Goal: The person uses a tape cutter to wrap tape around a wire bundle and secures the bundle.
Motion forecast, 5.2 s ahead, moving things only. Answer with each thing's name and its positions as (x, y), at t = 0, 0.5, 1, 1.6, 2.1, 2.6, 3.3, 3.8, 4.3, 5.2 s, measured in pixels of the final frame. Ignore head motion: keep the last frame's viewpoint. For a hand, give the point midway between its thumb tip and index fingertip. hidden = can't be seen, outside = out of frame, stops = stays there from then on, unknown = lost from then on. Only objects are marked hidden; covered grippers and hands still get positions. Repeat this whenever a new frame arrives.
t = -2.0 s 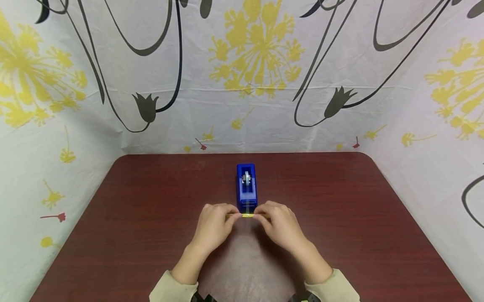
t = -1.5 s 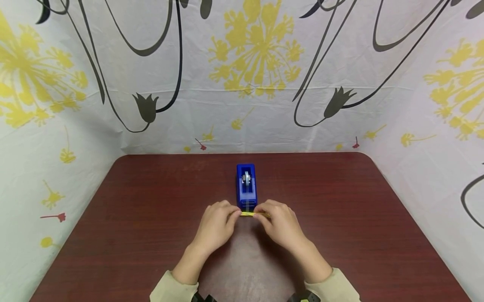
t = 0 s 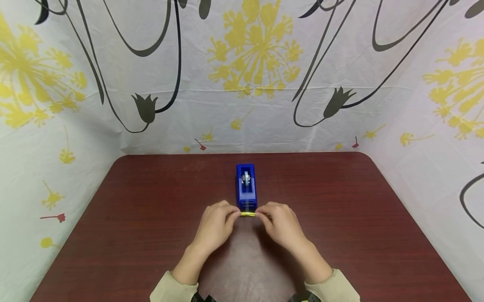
yellow wire bundle: (247, 214) (249, 218) (248, 224) (248, 222) (248, 222) (248, 220) stops
left hand: (244, 214) (245, 219) (246, 224) (247, 222) (238, 222) (241, 221) (243, 218) (243, 218) (245, 216) (242, 214)
right hand: (260, 215) (261, 220) (262, 225) (262, 222) (258, 221) stops

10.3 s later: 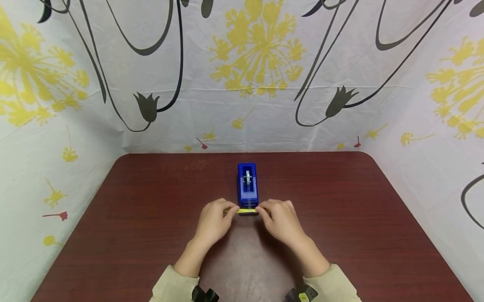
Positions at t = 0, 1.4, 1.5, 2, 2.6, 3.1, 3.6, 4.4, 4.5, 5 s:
left hand: (243, 209) (243, 210) (243, 210) (244, 204) (251, 195) stops

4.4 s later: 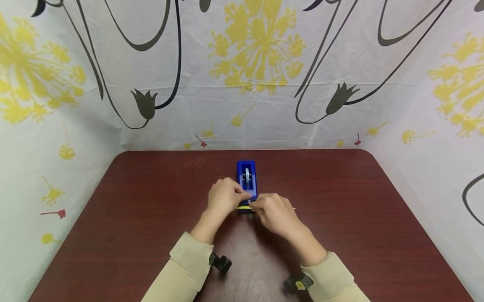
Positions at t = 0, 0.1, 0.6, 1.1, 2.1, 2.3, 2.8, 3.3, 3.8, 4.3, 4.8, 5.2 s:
yellow wire bundle: (248, 207) (248, 213) (249, 209) (248, 208) (248, 209) (248, 210) (247, 210) (246, 212) (245, 212) (245, 213) (245, 216) (246, 220)
left hand: (253, 196) (253, 196) (253, 196) (247, 197) (249, 210) (248, 210) (248, 211) (248, 212) (248, 212) (245, 214) (241, 217) (239, 221)
right hand: (256, 210) (257, 212) (259, 210) (257, 209) (256, 211) (255, 211) (253, 212) (252, 212) (252, 213) (251, 214) (258, 217) (261, 222)

